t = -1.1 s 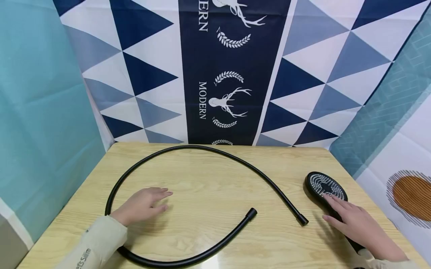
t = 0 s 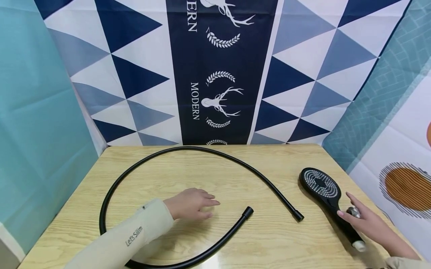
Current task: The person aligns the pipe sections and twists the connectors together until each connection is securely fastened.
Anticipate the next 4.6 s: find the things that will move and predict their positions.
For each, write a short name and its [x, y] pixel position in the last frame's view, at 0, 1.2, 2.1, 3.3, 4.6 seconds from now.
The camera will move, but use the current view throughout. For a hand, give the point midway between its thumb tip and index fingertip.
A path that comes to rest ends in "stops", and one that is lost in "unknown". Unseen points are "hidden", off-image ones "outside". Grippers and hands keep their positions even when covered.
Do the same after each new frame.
black handheld shower head: [329, 200] [329, 199] [324, 196] [319, 194] [319, 194]
left hand: [222, 209] [255, 211] [267, 206] [284, 203] [280, 221]
right hand: [351, 199] [338, 205] [317, 219] [293, 201] [290, 199]

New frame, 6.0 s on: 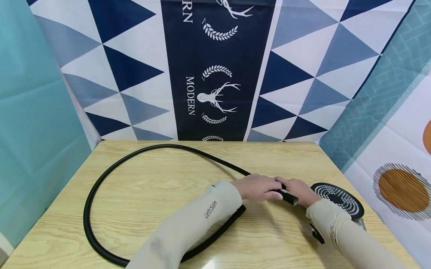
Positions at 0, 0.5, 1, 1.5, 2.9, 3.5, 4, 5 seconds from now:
black flexible shower hose: [98, 182] [95, 182] [93, 183] [87, 185] [81, 188] [70, 191] stops
black handheld shower head: [318, 194] [331, 192] [342, 190] [346, 187] [353, 187] [344, 195] [336, 194] [333, 190]
left hand: [283, 197] [290, 189] [287, 170] [278, 156] [274, 171] [269, 176] [267, 176] [264, 177]
right hand: [280, 185] [286, 186] [294, 185] [292, 179] [292, 176] [287, 183] [285, 183] [282, 182]

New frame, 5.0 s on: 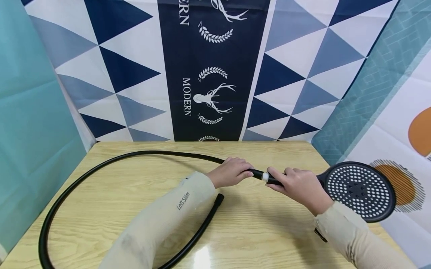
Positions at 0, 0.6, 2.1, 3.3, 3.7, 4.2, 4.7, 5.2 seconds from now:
black flexible shower hose: [67, 192] [66, 193] [57, 198] [52, 202] stops
black handheld shower head: [325, 184] [329, 183] [326, 179] [328, 178] [332, 178] [330, 179] stops
right hand: [277, 178] [279, 178] [279, 173] [280, 175] [285, 173] [283, 177] stops

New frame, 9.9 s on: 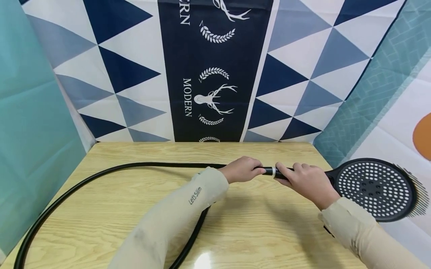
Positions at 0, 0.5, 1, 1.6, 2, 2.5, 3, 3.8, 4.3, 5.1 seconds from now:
black flexible shower hose: [54, 203] [52, 205] [52, 205] [50, 207] [49, 208] [49, 208] [47, 209] [49, 208] stops

